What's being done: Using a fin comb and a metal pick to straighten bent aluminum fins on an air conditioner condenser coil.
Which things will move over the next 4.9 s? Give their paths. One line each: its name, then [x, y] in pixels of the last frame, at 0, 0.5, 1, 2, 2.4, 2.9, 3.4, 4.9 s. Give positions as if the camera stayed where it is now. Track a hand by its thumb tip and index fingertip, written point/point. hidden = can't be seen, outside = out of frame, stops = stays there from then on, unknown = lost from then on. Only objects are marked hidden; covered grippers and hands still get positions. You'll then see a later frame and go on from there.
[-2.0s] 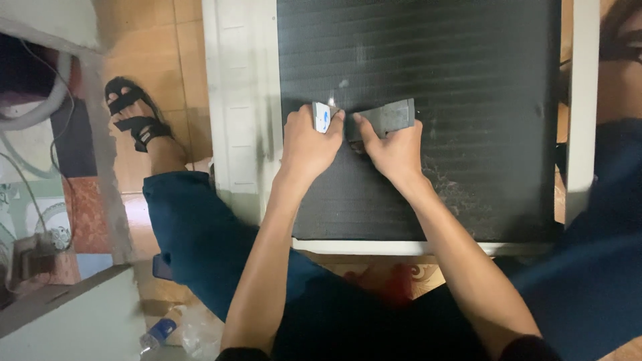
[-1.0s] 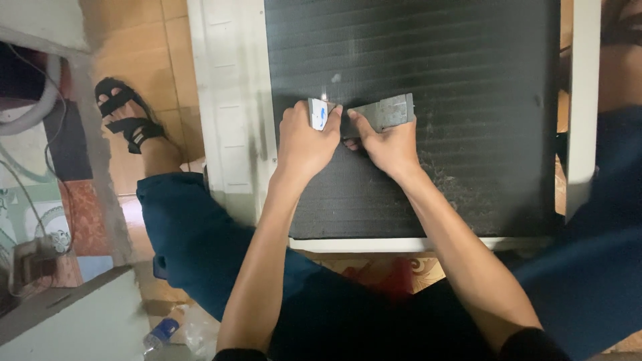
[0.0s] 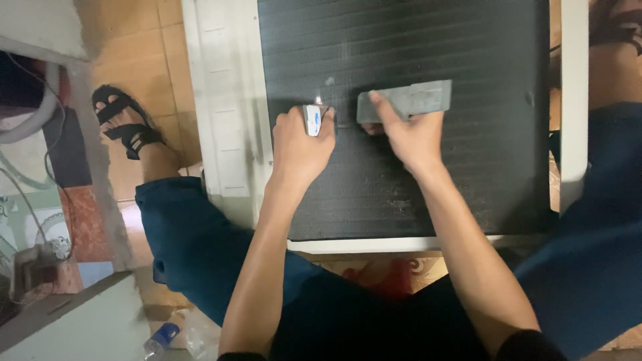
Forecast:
flat gray metal fin comb: [404, 101] [382, 109] [372, 110] [370, 112] [373, 114] [373, 114] [407, 101] [367, 109]
right hand: [376, 98]/[382, 104] [352, 112]/[358, 116] [349, 111]/[362, 123] [344, 110]/[355, 125] [347, 113]/[348, 126] [346, 114]/[348, 123] [379, 98]/[382, 106] [351, 102]/[364, 129]

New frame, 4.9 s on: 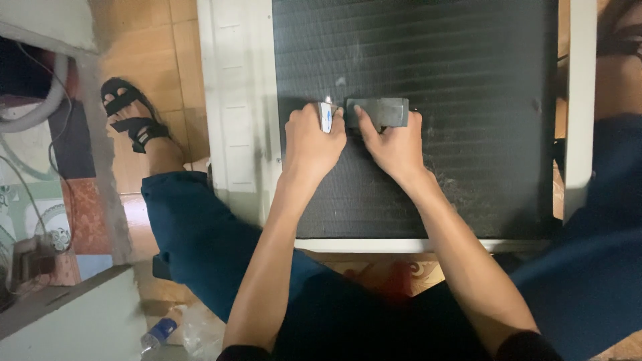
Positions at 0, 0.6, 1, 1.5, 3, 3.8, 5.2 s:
right hand: [362, 105]/[374, 132] [369, 113]/[375, 120] [365, 113]/[373, 116] [363, 106]/[374, 126] [364, 114]/[371, 116] [359, 113]/[366, 125] [362, 114]/[359, 132]

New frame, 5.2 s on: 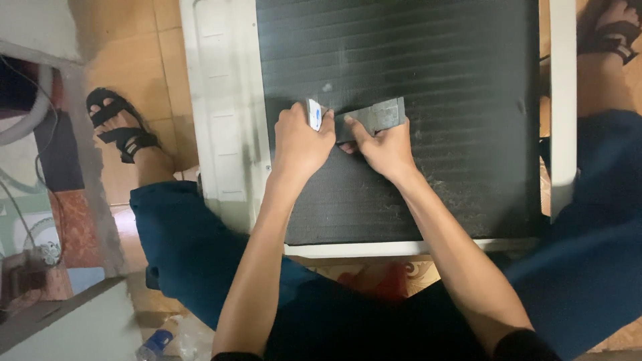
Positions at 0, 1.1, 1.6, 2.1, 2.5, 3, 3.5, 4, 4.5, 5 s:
flat gray metal fin comb: [371, 118] [386, 114] [372, 116] [361, 116] [363, 117] [370, 117] [368, 120] [370, 122] [375, 120] [395, 113]
right hand: [349, 118]/[347, 135] [364, 115]/[370, 101] [349, 107]/[363, 137] [342, 112]/[361, 136] [342, 116]/[363, 141] [347, 118]/[354, 133] [349, 123]/[357, 128] [343, 126]/[351, 134] [354, 121]/[353, 129] [374, 115]/[379, 114]

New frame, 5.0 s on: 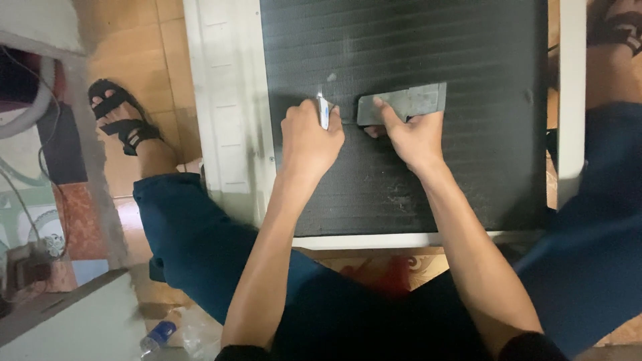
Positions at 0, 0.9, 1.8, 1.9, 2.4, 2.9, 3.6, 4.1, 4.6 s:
flat gray metal fin comb: [402, 103] [388, 109] [378, 110] [377, 110] [374, 111] [378, 109] [375, 109] [373, 110] [378, 112]
right hand: [381, 105]/[386, 104] [366, 108]/[369, 112] [356, 103]/[363, 117] [358, 104]/[362, 117] [356, 106]/[368, 128] [357, 106]/[363, 112] [357, 107]/[369, 125] [357, 106]/[367, 128] [353, 115]/[355, 122]

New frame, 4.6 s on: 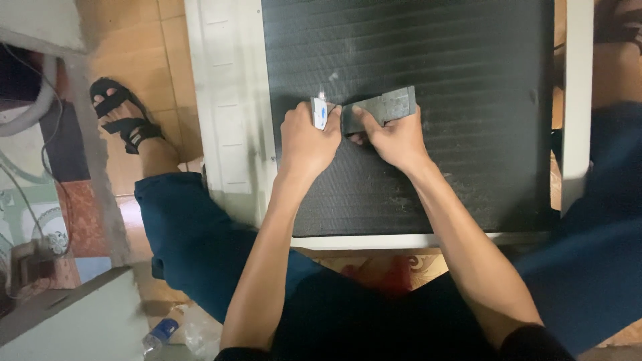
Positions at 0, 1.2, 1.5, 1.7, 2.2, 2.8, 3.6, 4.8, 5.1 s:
flat gray metal fin comb: [379, 109] [383, 107] [378, 108] [374, 105] [419, 84] [406, 95] [377, 107] stops
right hand: [354, 112]/[356, 120] [360, 110]/[363, 129] [356, 107]/[366, 123] [355, 104]/[360, 120] [381, 90]/[397, 74] [378, 105]/[386, 90] [358, 99]/[376, 130] [362, 98]/[375, 122] [360, 98]/[372, 120]

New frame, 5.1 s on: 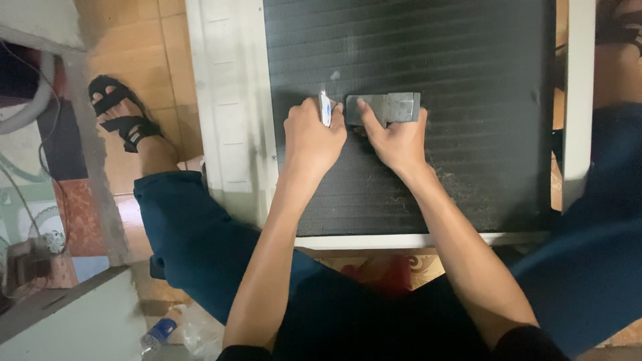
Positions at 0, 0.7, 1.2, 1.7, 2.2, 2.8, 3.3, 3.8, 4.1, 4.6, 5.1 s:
flat gray metal fin comb: [383, 108] [386, 106] [382, 107] [378, 106] [375, 105] [384, 107] [387, 107] [412, 95] [391, 105] [386, 106] [384, 107]
left hand: [334, 107]/[326, 119] [332, 106]/[325, 120] [332, 107]/[326, 118] [334, 108]/[325, 116] [336, 106]/[329, 118] [335, 101]/[327, 118] [332, 101]/[329, 123] [330, 98]/[330, 115] [332, 100]/[328, 112] [335, 99]/[330, 111] [333, 100]/[331, 103]
right hand: [364, 99]/[375, 122] [368, 101]/[373, 118] [363, 102]/[381, 129] [361, 104]/[379, 128] [361, 102]/[378, 130] [363, 107]/[360, 119] [369, 107]/[361, 118] [385, 100]/[390, 94] [366, 100]/[374, 111] [364, 96]/[378, 128] [361, 96]/[382, 131]

